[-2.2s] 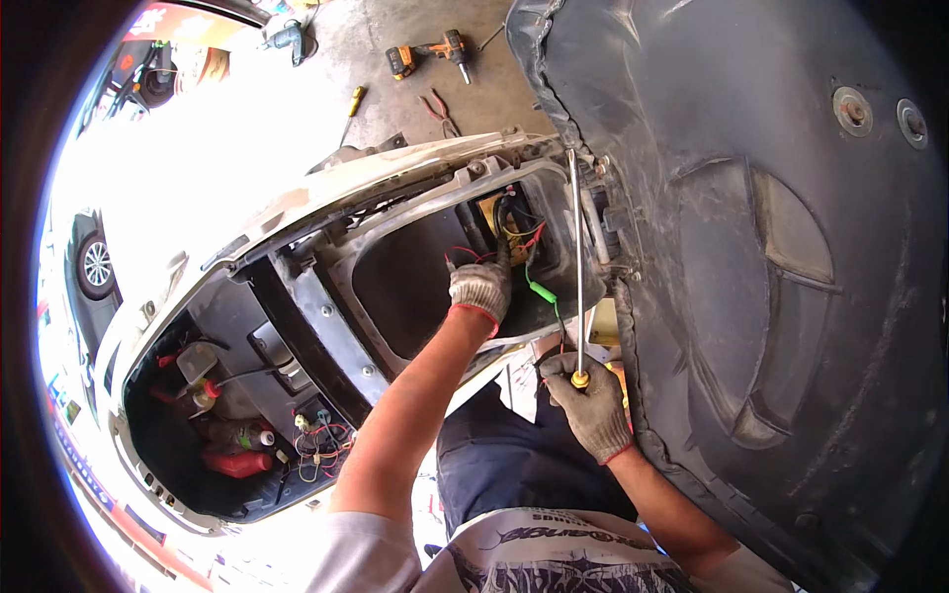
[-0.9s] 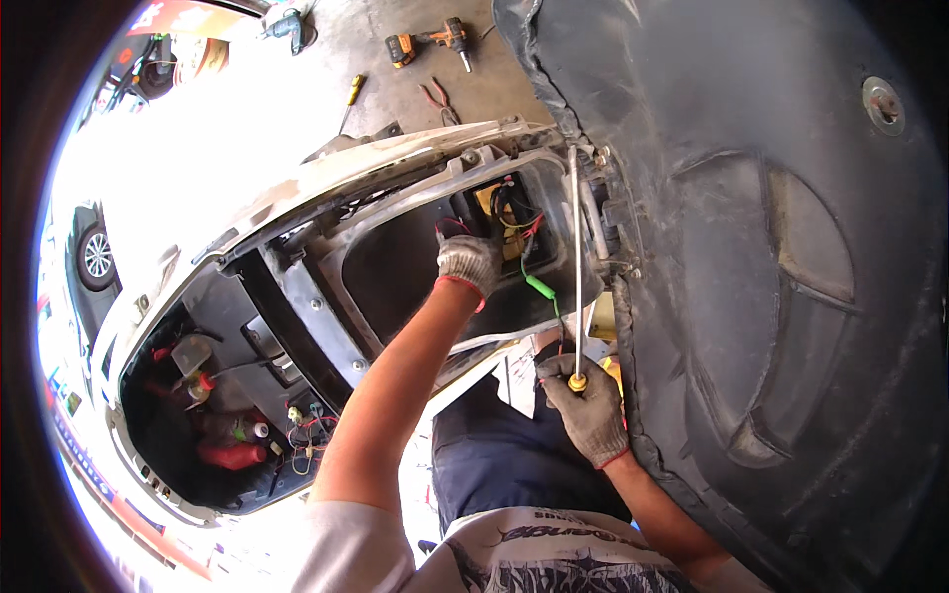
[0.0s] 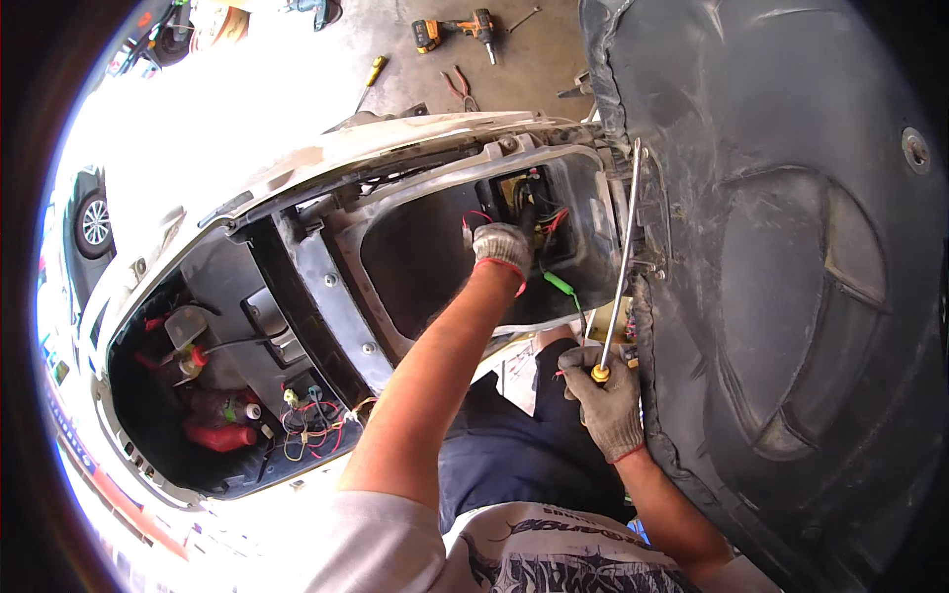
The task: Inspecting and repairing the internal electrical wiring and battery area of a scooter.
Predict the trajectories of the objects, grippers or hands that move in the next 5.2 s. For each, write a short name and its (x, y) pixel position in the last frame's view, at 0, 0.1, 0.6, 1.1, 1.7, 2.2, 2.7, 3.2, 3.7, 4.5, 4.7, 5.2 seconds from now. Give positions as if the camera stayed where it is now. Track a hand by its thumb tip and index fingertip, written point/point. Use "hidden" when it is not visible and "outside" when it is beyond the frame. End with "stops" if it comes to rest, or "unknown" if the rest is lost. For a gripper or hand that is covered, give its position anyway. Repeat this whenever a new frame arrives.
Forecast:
long screwdriver with yellow and black handle: (620, 288) (613, 285) (616, 287) (624, 283) (644, 291) (642, 288) (631, 282) (608, 285) (582, 279) (606, 283) (607, 284) (614, 285)
small black module with red wires: (472, 236) (455, 237) (461, 243) (460, 245) (458, 213) (460, 219) (454, 200) hidden hidden hidden hidden (442, 218)
left hand: (534, 229)/(530, 199) (509, 231)/(519, 194) (527, 234)/(539, 201) (503, 255)/(497, 225) (483, 236)/(482, 217) (485, 240)/(475, 219) (483, 222)/(474, 198) (544, 236)/(532, 219) (548, 230)/(538, 221) (524, 214)/(522, 213) (483, 214)/(491, 200) (468, 218)/(455, 208)
right hand: (568, 368)/(569, 363) (560, 371)/(561, 366) (563, 369)/(565, 366) (569, 364)/(568, 361) (575, 363)/(577, 356) (574, 361)/(577, 354) (568, 360)/(569, 356) (552, 367)/(553, 365) (541, 365)/(541, 355) (553, 367)/(553, 359) (558, 369)/(556, 358) (563, 369)/(559, 360)

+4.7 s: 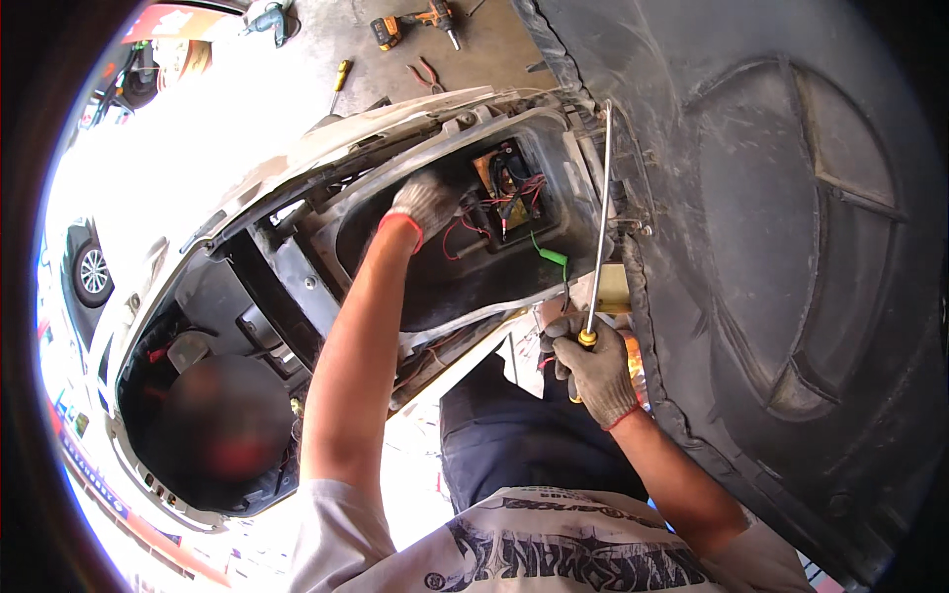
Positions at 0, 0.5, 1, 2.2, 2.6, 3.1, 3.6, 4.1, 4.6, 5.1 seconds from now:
long screwdriver with yellow and black handle: (601, 249) (608, 249) (614, 249) (610, 249) (616, 246) (616, 245) (611, 244) (617, 246) (609, 246) (623, 242)
small black module with red wires: hidden (429, 203) (422, 207) (451, 186) (464, 171) (451, 177) (452, 174) (457, 174) (460, 170) (466, 172)
left hand: (469, 194)/(476, 179) (455, 200)/(441, 192) (458, 211)/(444, 194) (479, 185)/(462, 170) (495, 175)/(486, 182) (483, 181)/(471, 175) (483, 177)/(474, 167) (476, 195)/(482, 174) (500, 203)/(510, 169) (475, 217)/(481, 175)

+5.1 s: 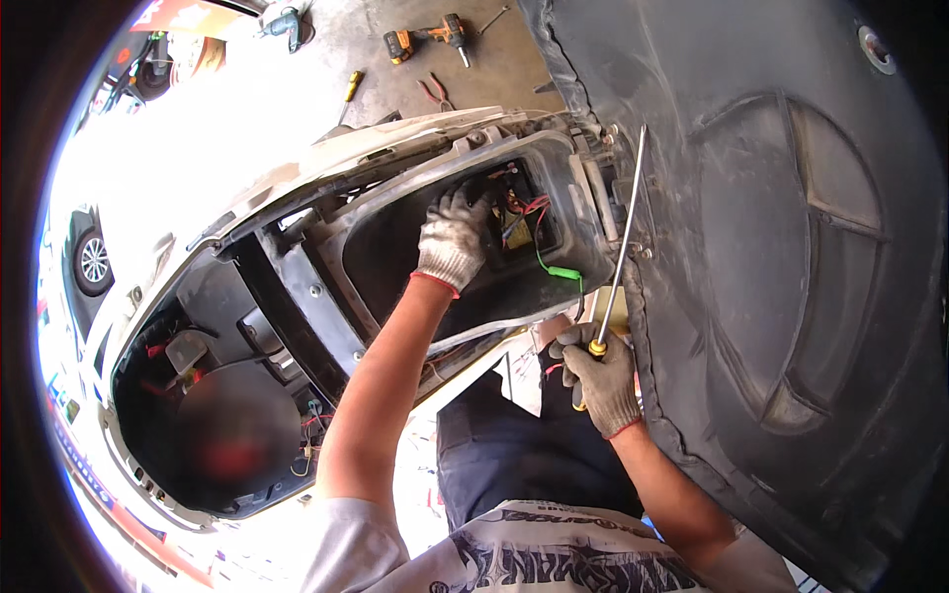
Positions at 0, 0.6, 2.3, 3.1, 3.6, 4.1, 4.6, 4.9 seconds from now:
long screwdriver with yellow and black handle: (621, 264) (569, 275) (534, 260) (567, 269) (572, 257) stops
wire with green fuse holder: (564, 273) (554, 277) hidden (525, 266) (508, 276) (505, 264) (508, 260) (496, 252)
left hand: (477, 235)/(484, 193) (507, 266)/(500, 257) (501, 256)/(481, 238) (534, 278)/(525, 266) (513, 222)/(517, 198) (512, 217)/(522, 199) (519, 215)/(523, 199) (500, 210)/(498, 193)
right hand: (570, 349)/(567, 339) (530, 361)/(530, 355) (504, 341)/(505, 336) (517, 357)/(519, 353) (524, 336)/(521, 318) (524, 331)/(524, 317) (533, 335)/(531, 315) (538, 340)/(539, 312)

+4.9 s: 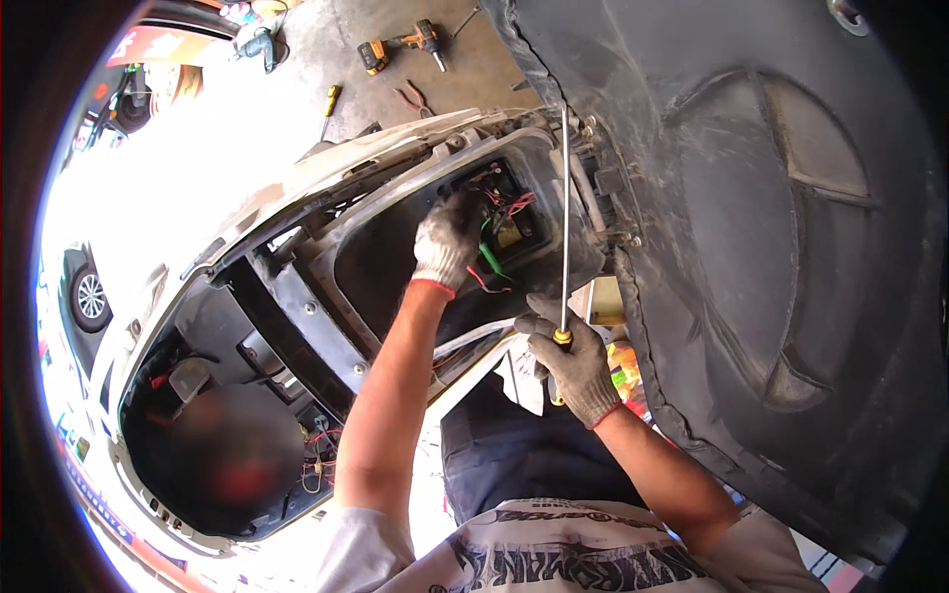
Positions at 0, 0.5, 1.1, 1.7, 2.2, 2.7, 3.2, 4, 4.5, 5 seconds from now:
long screwdriver with yellow and black handle: (566, 252) (586, 301) (624, 393) (636, 442) (637, 460) (603, 417) (589, 378) (603, 411) (652, 510) (653, 539)
left hand: (486, 212)/(483, 195) (425, 255)/(426, 233) (462, 334)/(458, 318) (455, 322)/(454, 303) (430, 320)/(433, 289) (566, 348)/(569, 340) (616, 274)/(623, 263) (580, 373)/(574, 378) (660, 437)/(665, 432) (647, 464)/(656, 467)
right hand: (534, 339)/(533, 310) (556, 374)/(558, 361) (618, 451)/(624, 441) (615, 477)/(619, 468) (616, 487)/(617, 480) (583, 432)/(583, 432) (581, 397)/(579, 395) (593, 422)/(593, 413) (635, 535)/(651, 517) (643, 557)/(655, 539)

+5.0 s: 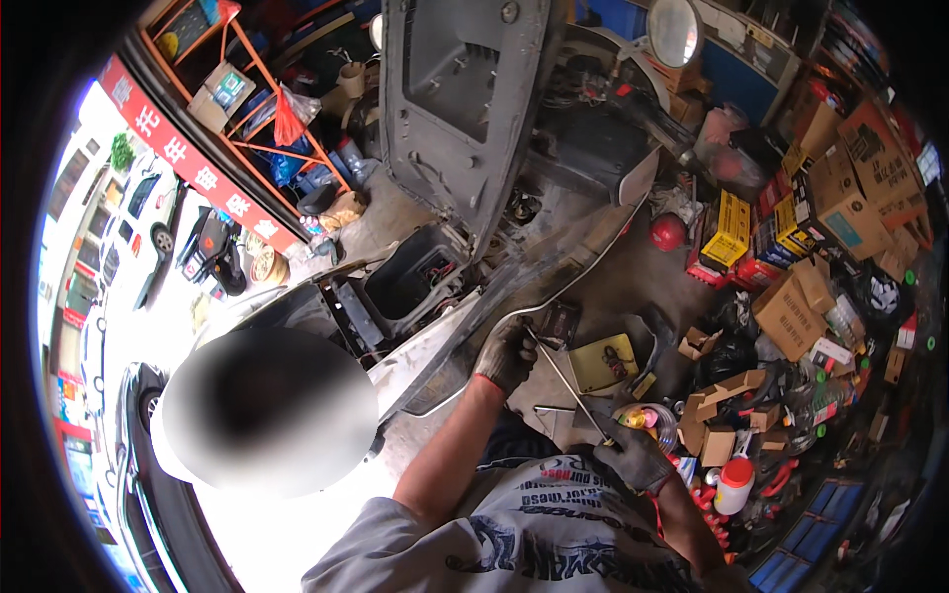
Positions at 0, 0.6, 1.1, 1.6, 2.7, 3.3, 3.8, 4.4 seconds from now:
long screwdriver with yellow and black handle: (584, 408) (597, 417) (592, 410) (499, 349) (481, 299) (496, 263) (492, 261) (498, 269)
left hand: (516, 320)/(526, 322) (537, 337)/(547, 342) (522, 347)/(530, 351) (448, 300)/(460, 311) (447, 291)/(451, 292) (462, 287)/(460, 289) stops
right hand: (599, 449)/(597, 419) (608, 435)/(597, 416) (550, 380)/(539, 363) (465, 320)/(457, 307) (452, 276)/(449, 275) (461, 277)/(462, 277) (463, 284)/(464, 281) (471, 287)/(471, 285)

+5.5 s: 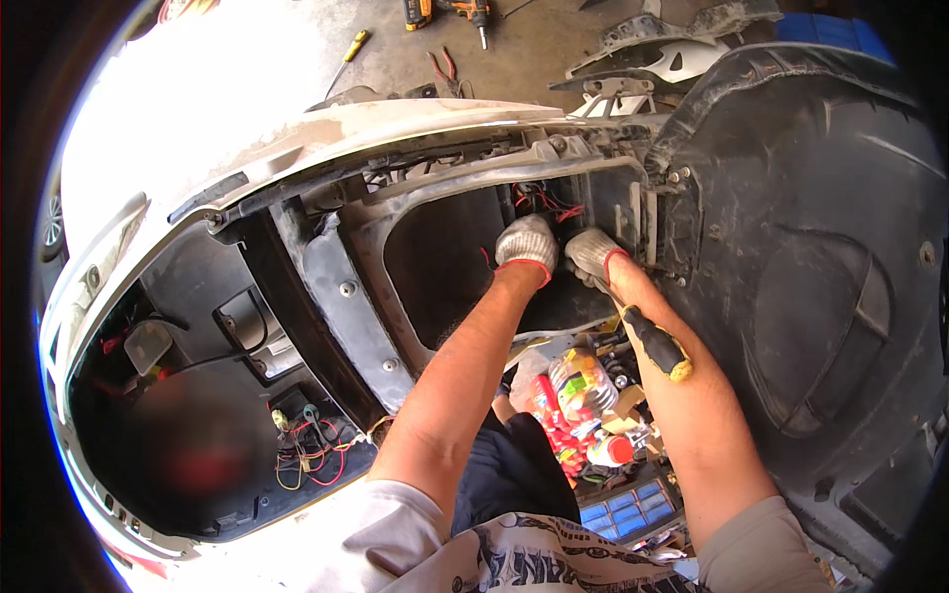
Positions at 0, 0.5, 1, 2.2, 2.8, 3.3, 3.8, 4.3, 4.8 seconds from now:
long screwdriver with yellow and black handle: (620, 304) (615, 305) (643, 306) (644, 314) (644, 301) (658, 299) (665, 297) (658, 300) (643, 303)
left hand: (541, 237)/(535, 236) (539, 239)/(530, 238) (578, 271)/(563, 276) (621, 275)/(621, 280) (629, 269)/(626, 277) (633, 266)/(629, 267) (632, 272)/(638, 271) (639, 265)/(644, 272) (574, 243)/(551, 240)
right hand: (566, 257)/(565, 271) (563, 257)/(564, 270) (559, 248)/(556, 253) (662, 365)/(667, 332) (670, 336)/(677, 314) (681, 333)/(676, 314) (686, 326)/(689, 305) (677, 340)/(689, 310) (684, 328)/(687, 296)

